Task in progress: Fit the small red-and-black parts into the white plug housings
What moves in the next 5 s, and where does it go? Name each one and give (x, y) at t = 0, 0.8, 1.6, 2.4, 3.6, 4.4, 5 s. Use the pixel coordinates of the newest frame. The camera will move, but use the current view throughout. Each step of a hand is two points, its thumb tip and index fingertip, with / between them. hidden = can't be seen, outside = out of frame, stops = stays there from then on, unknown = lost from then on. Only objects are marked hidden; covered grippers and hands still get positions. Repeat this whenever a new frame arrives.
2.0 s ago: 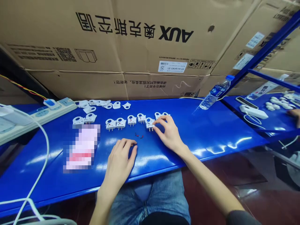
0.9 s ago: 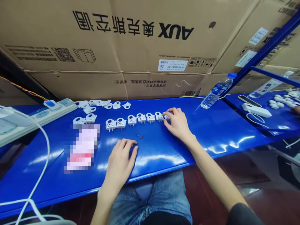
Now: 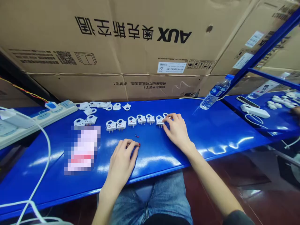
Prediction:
white plug housing: (160, 121) (141, 141) stops
right hand: (164, 124)/(163, 122) (148, 146)/(145, 143) stops

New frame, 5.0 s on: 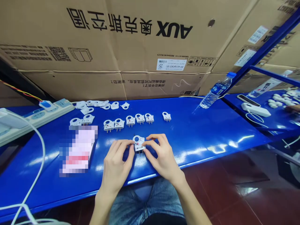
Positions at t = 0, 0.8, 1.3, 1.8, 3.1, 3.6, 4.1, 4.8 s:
white plug housing: (139, 143) (139, 143) (139, 143) (140, 144) (158, 117) stops
white plug housing: (166, 116) (166, 116) (166, 116) (166, 116) (166, 116) (165, 116) (167, 120) (142, 143)
small red-and-black part: (135, 136) (135, 136) (135, 136) (135, 136) (135, 136) (135, 136) (135, 136) (133, 143)
left hand: (132, 146)/(136, 143) (135, 147)/(136, 143) (135, 147)/(136, 143) (135, 148)/(138, 144) (135, 148)/(138, 141) (133, 147)/(136, 142) (131, 146)/(134, 134) (126, 145)/(132, 136)
right hand: (146, 148)/(142, 144) (146, 148)/(143, 145) (145, 149)/(142, 146) (146, 149)/(142, 145) (162, 118)/(160, 116) (170, 117)/(167, 113) (172, 124)/(170, 123) (150, 150)/(145, 146)

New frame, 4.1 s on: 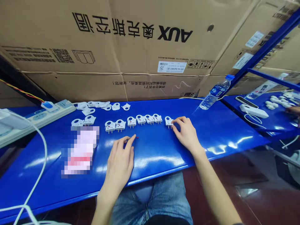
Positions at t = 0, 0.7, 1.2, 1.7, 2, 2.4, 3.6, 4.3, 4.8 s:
white plug housing: (169, 121) (145, 144) (146, 144) (146, 145) (146, 144) (145, 145) (144, 147) (145, 147) (147, 144)
small red-and-black part: (137, 137) (134, 144) (136, 146) (137, 147) (139, 146) (140, 147) (142, 148) (143, 148) hidden
left hand: (133, 147)/(136, 135) (128, 146)/(134, 137) (133, 146)/(135, 142) (135, 147)/(137, 144) (136, 148)/(138, 146) (137, 148)/(139, 146) (138, 149)/(141, 147) (140, 149)/(141, 147) (137, 148)/(139, 145)
right hand: (173, 125)/(171, 124) (151, 151)/(147, 147) (152, 151)/(147, 147) (152, 152)/(147, 147) (152, 151)/(147, 147) (152, 152)/(147, 148) (151, 154)/(146, 150) (152, 153)/(147, 149) (154, 150)/(149, 147)

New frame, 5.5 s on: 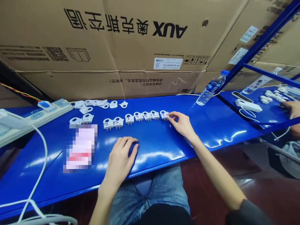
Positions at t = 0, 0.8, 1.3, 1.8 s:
left hand: (137, 145)/(138, 142) (136, 145)/(138, 145) (129, 142)/(132, 141) (130, 142)/(130, 132)
right hand: (169, 118)/(167, 116) (168, 117)/(164, 115) (174, 118)/(170, 110) (146, 146)/(146, 131)

